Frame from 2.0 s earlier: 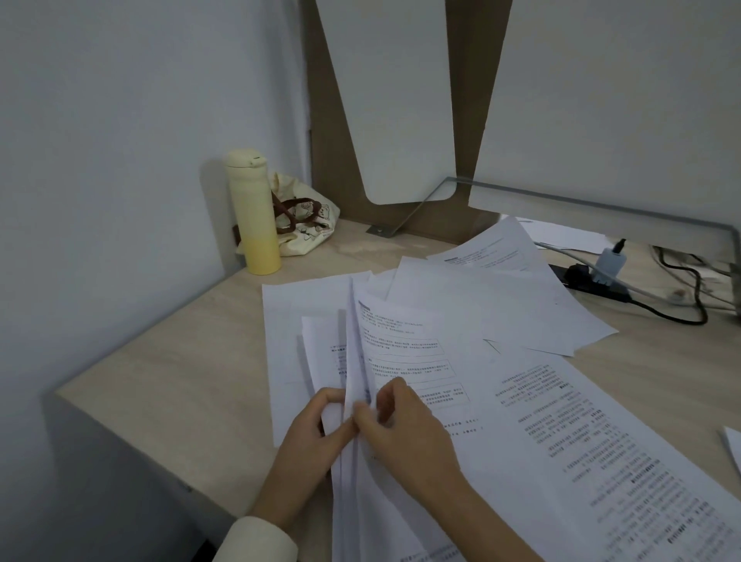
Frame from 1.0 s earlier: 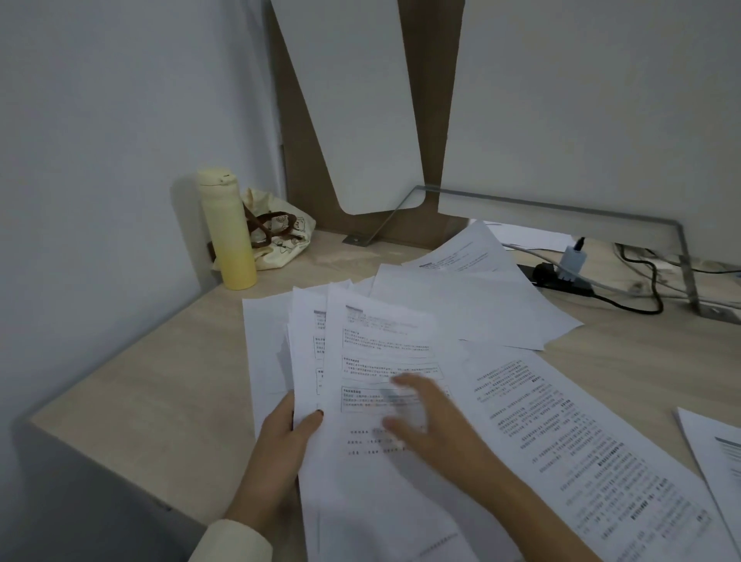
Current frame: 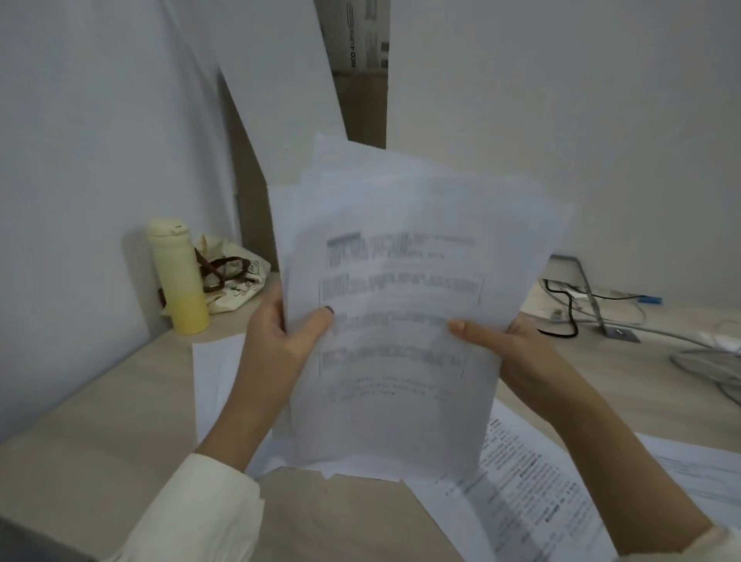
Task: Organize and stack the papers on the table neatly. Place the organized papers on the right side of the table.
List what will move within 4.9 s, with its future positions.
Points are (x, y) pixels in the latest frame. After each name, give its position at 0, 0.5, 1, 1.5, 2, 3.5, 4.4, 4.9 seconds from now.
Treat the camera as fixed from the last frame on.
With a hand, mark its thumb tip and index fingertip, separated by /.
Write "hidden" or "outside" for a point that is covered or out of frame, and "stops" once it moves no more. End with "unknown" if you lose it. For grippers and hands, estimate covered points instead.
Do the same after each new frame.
stack of printed papers: (405, 324) (399, 348) (408, 359) (417, 351) (612, 432) (684, 561) (684, 561) outside
densely printed paper sheet: (527, 492) (527, 492) (527, 492) (527, 492) (527, 492) (477, 456) (446, 446) (449, 472)
left hand: (331, 304)/(323, 277) (342, 335)/(338, 313) (341, 367)/(334, 348) (351, 392)/(352, 365) (507, 411)/(525, 416) (613, 556)/(524, 450) (501, 490)/(499, 423) outside/(605, 502)
right hand: (452, 324)/(438, 299) (449, 337)/(431, 321) (457, 375)/(443, 356) (466, 388)/(458, 373) (687, 426)/(665, 429) outside (730, 528)/outside outside

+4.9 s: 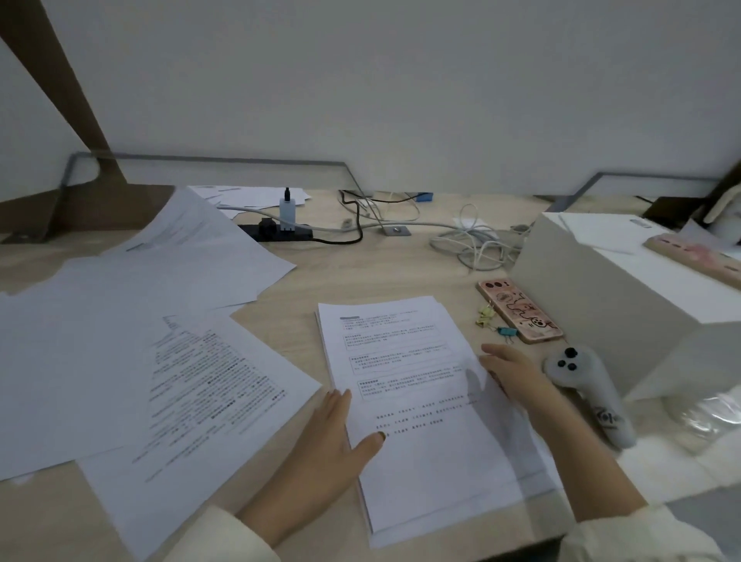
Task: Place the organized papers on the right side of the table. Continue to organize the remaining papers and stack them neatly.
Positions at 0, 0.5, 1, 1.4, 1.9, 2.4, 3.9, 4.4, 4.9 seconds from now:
stack of printed papers: (423, 406) (411, 409) (415, 411) (302, 327) stops
densely printed paper sheet: (197, 411) (197, 411) (197, 411) (197, 411) (190, 411) (189, 393) outside outside outside
densely printed paper sheet: (162, 284) (162, 284) (162, 284) (162, 284) (162, 284) (162, 284) (162, 284) (142, 275) (158, 281)
left hand: (387, 427)/(352, 377) outside/(398, 425) (414, 556)/(396, 525) (378, 462)/(368, 395) (103, 435)/(42, 394) (61, 442)/(65, 422) outside outside outside
right hand: (480, 361)/(479, 348) (476, 373)/(473, 357) (491, 384)/(483, 373) (402, 353)/(398, 334) (254, 357)/(263, 357) (246, 322)/(251, 322) (154, 317)/(159, 274) (156, 312)/(157, 300) (170, 304)/(167, 302)

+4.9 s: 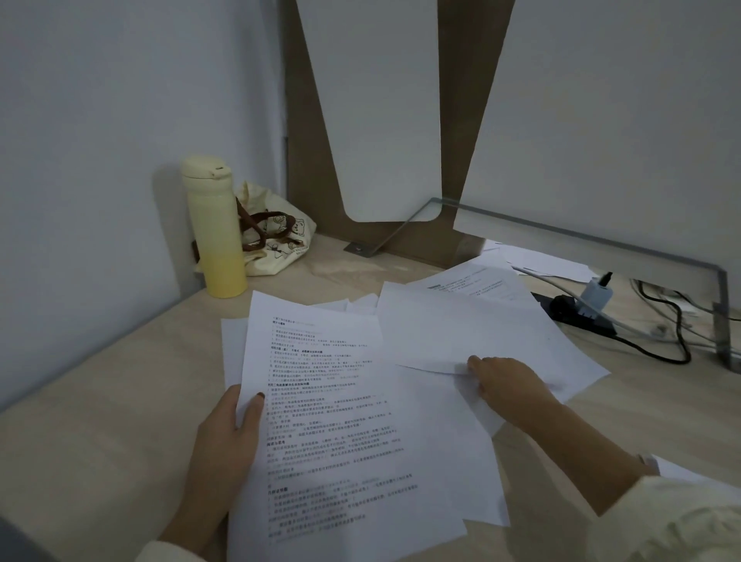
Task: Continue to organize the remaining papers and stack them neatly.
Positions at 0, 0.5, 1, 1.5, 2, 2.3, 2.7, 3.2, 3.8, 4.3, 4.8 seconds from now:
densely printed paper sheet: (336, 429) (337, 423) (278, 425) (243, 341) (255, 333) (256, 329) (253, 330) (245, 349) (251, 335) (260, 341) (256, 342)
densely printed paper sheet: (463, 334) (490, 269) (393, 419) (334, 428) (338, 416) (336, 418) (338, 420) (269, 417) (273, 403) (278, 348) (268, 343)
densely printed paper sheet: hidden hidden (382, 303) (382, 303) (421, 351) (420, 347) (457, 303) (380, 384) (388, 395) (356, 425) (349, 432)
papers with boxed text: (504, 301) (504, 301) (504, 301) (504, 301) (504, 301) (504, 301) (504, 301) (504, 301) (504, 301) (504, 301) (499, 338)
left hand: (260, 391)/(267, 385) (254, 390)/(260, 385) (257, 390)/(268, 385) (262, 381)/(281, 382) (267, 398)/(274, 383) (266, 400)/(270, 382) (268, 399)/(271, 381) (268, 409)/(277, 381) (263, 410)/(276, 383) (268, 396)/(281, 384) (271, 409)/(272, 392)
right hand: (483, 369)/(473, 362) (557, 275)/(540, 276) (472, 408)/(461, 402) (415, 393)/(403, 383) (457, 375)/(457, 376) (430, 376)/(432, 373) (528, 327)/(523, 320) (435, 441)/(428, 462) (457, 424)/(463, 383) (438, 416)/(413, 381) (500, 406)/(519, 380)

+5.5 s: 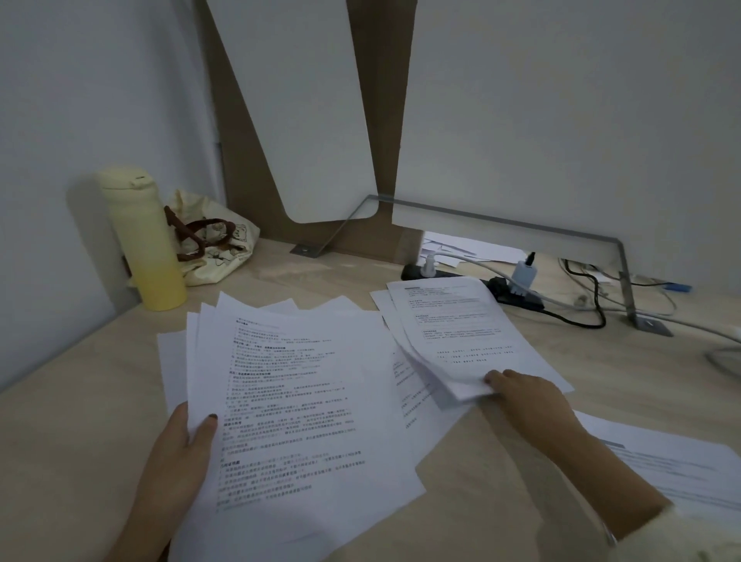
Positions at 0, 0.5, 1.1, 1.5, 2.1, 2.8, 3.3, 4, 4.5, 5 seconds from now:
densely printed paper sheet: (295, 429) (226, 489) (190, 357) (234, 431) hidden hidden hidden hidden hidden hidden
papers with boxed text: (463, 336) (293, 405) (295, 425) (333, 403) (275, 435) (291, 322) (326, 354) outside outside (621, 495)
left hand: (215, 413)/(218, 394) (211, 394)/(235, 396) (221, 407)/(233, 396) (202, 404)/(226, 407) (224, 405)/(208, 383) (211, 336)/(199, 291) (279, 354)/(265, 321) (635, 472)/(619, 500) (623, 525)/(590, 457) (522, 458)/(512, 411)
right hand: (497, 385)/(487, 370) (302, 513)/(284, 446) (353, 388)/(381, 369) (416, 365)/(415, 374) (358, 390)/(364, 392) (398, 330)/(378, 309) (391, 353)/(375, 333) outside outside (674, 480)/(687, 445)

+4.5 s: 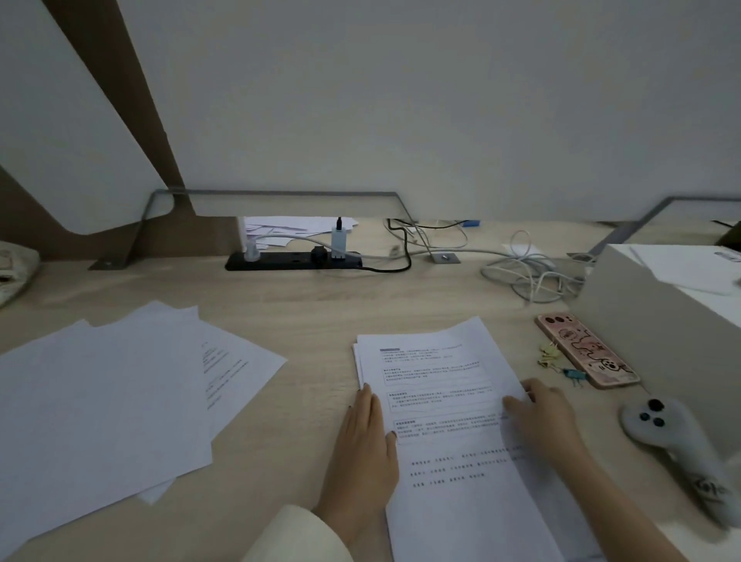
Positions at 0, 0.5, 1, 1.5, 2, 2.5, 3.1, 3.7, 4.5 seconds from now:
papers with boxed text: (457, 440) (379, 376) stops
bunch of printed sheets: (104, 411) (104, 411) (3, 439) (6, 426) outside outside outside outside (206, 369)
single printed sheet: (237, 371) (237, 371) (237, 371) (237, 371) (237, 371) (185, 378) (193, 340) (155, 302) (155, 302)
left hand: (388, 418)/(367, 375) (295, 396)/(292, 360) (37, 528)/(18, 445) (62, 497)/(53, 534) outside/(17, 485) outside outside outside outside
right hand: (506, 400)/(509, 393) (423, 370)/(435, 341) (176, 408)/(180, 399) (117, 399)/(130, 398) (117, 335)/(76, 372) (222, 400)/(230, 371) (252, 382)/(251, 365) (133, 373)/(155, 293) (264, 329)/(253, 328)

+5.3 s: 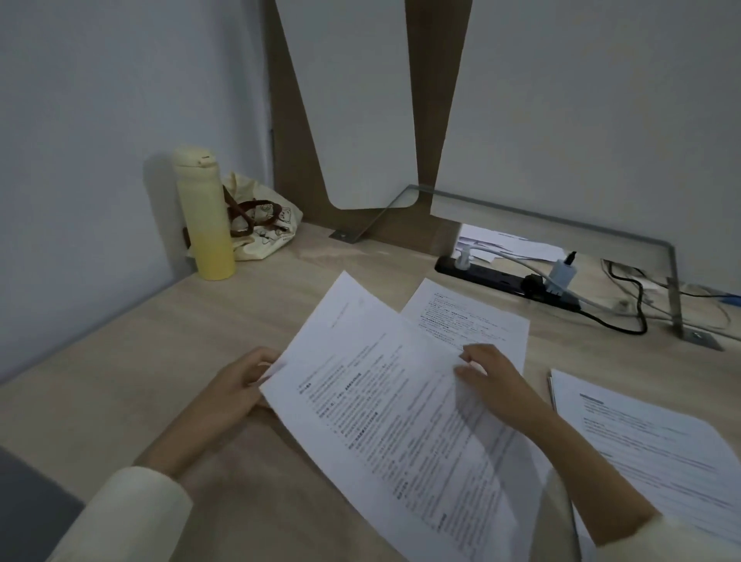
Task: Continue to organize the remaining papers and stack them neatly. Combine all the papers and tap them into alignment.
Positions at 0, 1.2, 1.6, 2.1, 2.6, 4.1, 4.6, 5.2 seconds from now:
papers with boxed text: (654, 463) (654, 463) (654, 463) (654, 463) (654, 463) outside outside outside
bunch of printed sheets: (405, 429) (445, 373) (422, 394) (444, 276) (477, 322) outside (650, 555) outside
left hand: (291, 370)/(298, 371) (393, 376)/(376, 334) (354, 378)/(348, 357) (382, 276)/(380, 252) (416, 336)/(412, 315) (590, 458)/(593, 464) (567, 460)/(565, 454) (587, 471)/(559, 452)
right hand: (461, 362)/(463, 374) (509, 369)/(507, 373) (474, 375)/(469, 356) (531, 339)/(508, 315) (528, 358)/(511, 337) outside outside/(739, 539) outside

